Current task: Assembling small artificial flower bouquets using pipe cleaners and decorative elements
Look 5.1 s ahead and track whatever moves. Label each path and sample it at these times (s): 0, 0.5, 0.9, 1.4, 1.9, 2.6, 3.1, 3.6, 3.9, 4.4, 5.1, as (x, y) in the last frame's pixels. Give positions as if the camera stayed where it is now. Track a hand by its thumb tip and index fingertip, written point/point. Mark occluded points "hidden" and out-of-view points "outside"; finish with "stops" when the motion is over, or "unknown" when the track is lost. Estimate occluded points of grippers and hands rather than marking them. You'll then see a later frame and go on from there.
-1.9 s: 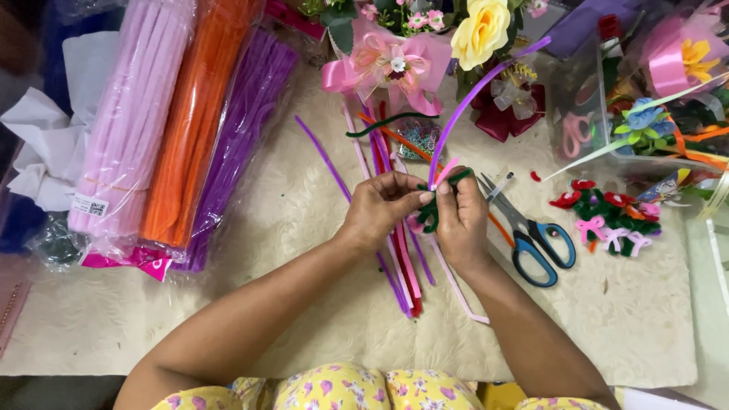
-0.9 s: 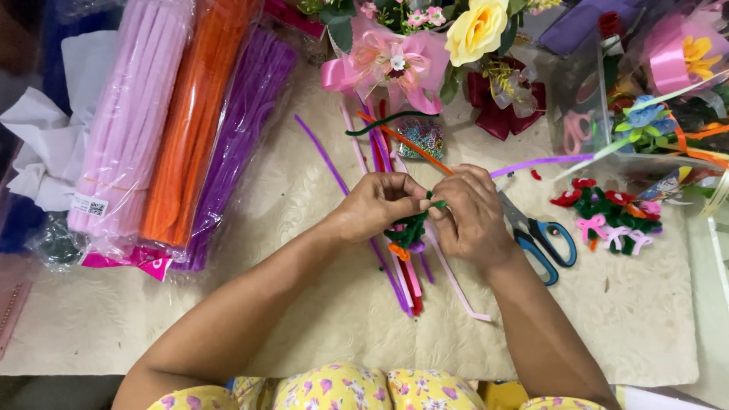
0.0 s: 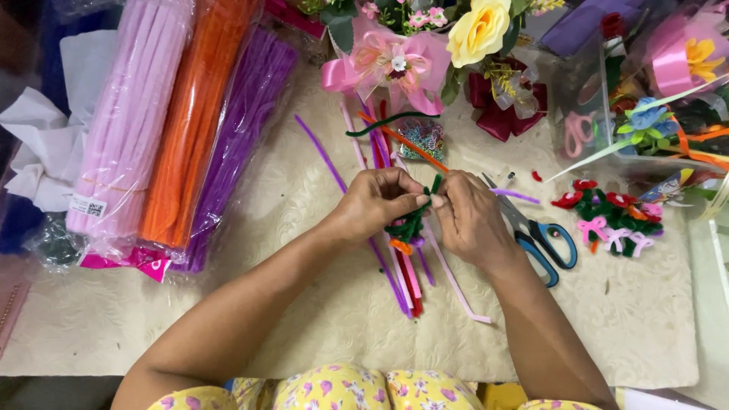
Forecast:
pink, orange and purple pipe cleaner bouquet with long stems: (408, 225) (406, 217) (407, 201) (406, 201) (407, 220) (412, 204) (415, 192) (416, 188) (410, 186) (400, 181) (393, 158)
left hand: (427, 204)/(427, 196) (418, 206)/(424, 196) (416, 200)/(420, 194) (418, 203)/(421, 195) (427, 201)/(423, 184) (437, 214)/(438, 188) (425, 203)/(432, 184) (418, 197)/(418, 180) (420, 197)/(418, 188) (417, 199)/(415, 200) (409, 172)/(405, 168)
right hand: (436, 195)/(441, 199) (437, 193)/(439, 195) (443, 187)/(434, 196) (426, 197)/(426, 190) (435, 196)/(438, 196) (436, 206)/(432, 204) (436, 206)/(421, 197) (426, 200)/(415, 198) (436, 196)/(432, 200) (435, 190)/(429, 196) (423, 197)/(423, 169)

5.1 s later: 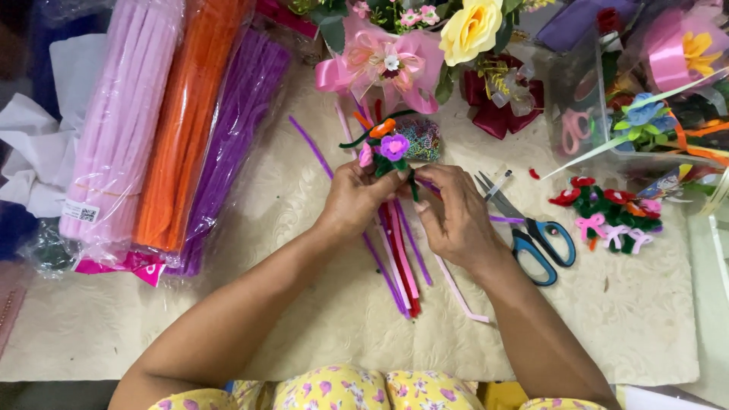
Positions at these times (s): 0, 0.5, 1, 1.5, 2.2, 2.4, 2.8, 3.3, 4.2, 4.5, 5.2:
pink, orange and purple pipe cleaner bouquet with long stems: (390, 158) (403, 167) (403, 171) (392, 160) (405, 174) (404, 171) (394, 166) (395, 167) (385, 158) (393, 166) (393, 160)
left hand: (406, 172)/(402, 168) (422, 183)/(416, 172) (416, 193)/(414, 182) (417, 175)/(414, 166) (417, 192)/(417, 178) (419, 188)/(420, 181) (414, 184)/(414, 178) (413, 183)/(412, 179) (416, 171)/(412, 171) (412, 186)/(412, 172) (406, 182)/(406, 169)
right hand: (420, 198)/(420, 169) (430, 191)/(430, 192) (438, 187)/(437, 191) (425, 187)/(417, 175) (437, 197)/(433, 196) (432, 195)/(430, 193) (427, 189)/(422, 191) (423, 194)/(422, 184) (435, 186)/(417, 172) (432, 187)/(428, 192) (419, 202)/(423, 197)

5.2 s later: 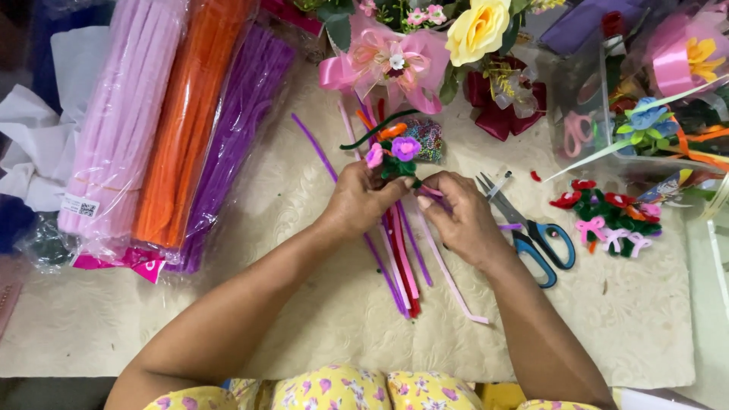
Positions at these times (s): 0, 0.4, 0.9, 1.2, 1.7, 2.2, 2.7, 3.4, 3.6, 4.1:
pink, orange and purple pipe cleaner bouquet with long stems: (395, 159) (394, 158) (406, 154) (407, 155) (400, 156) (394, 157) (376, 137) (366, 135) stops
left hand: (408, 181)/(408, 168) (410, 184)/(410, 180) (418, 190)/(416, 178) (420, 186)/(416, 172) (413, 179)/(413, 174) (415, 180)/(414, 169) (402, 167)/(404, 150) (398, 162)/(394, 152) (397, 161)/(395, 149) (387, 161)/(390, 155)
right hand: (421, 202)/(425, 196) (420, 192)/(430, 198) (427, 191)/(429, 196) (420, 192)/(413, 193) (411, 191)/(409, 210) (409, 193)/(406, 210) (422, 180)/(405, 195) (504, 242)/(499, 221) (533, 259)/(542, 236) (616, 244)/(612, 232)

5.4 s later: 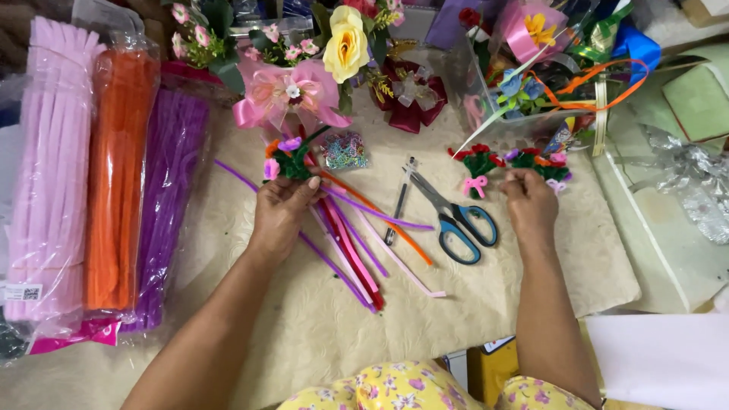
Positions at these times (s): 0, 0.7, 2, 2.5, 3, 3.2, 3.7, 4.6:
pink, orange and purple pipe cleaner bouquet with long stems: (293, 163) (295, 163) (363, 197) (343, 192) (339, 152) (344, 169) (305, 155) (305, 155)
red pipe cleaner bouquet with pink bow: (476, 166) (475, 166) (408, 204) (398, 217) (408, 151) (397, 165) (415, 170) (422, 125)
left hand: (317, 181)/(315, 171) (317, 180)/(317, 173) (394, 224)/(401, 208) (386, 216)/(393, 208) (354, 182)/(363, 178) (370, 198)/(376, 162) (382, 202)/(377, 155) (345, 181)/(355, 169)
right hand: (506, 179)/(505, 179) (487, 160)/(510, 147) (424, 198)/(412, 179) (435, 181)/(426, 153) (454, 128)/(439, 114) (446, 141)/(433, 129) (453, 145)/(443, 137) (498, 112)/(478, 83)

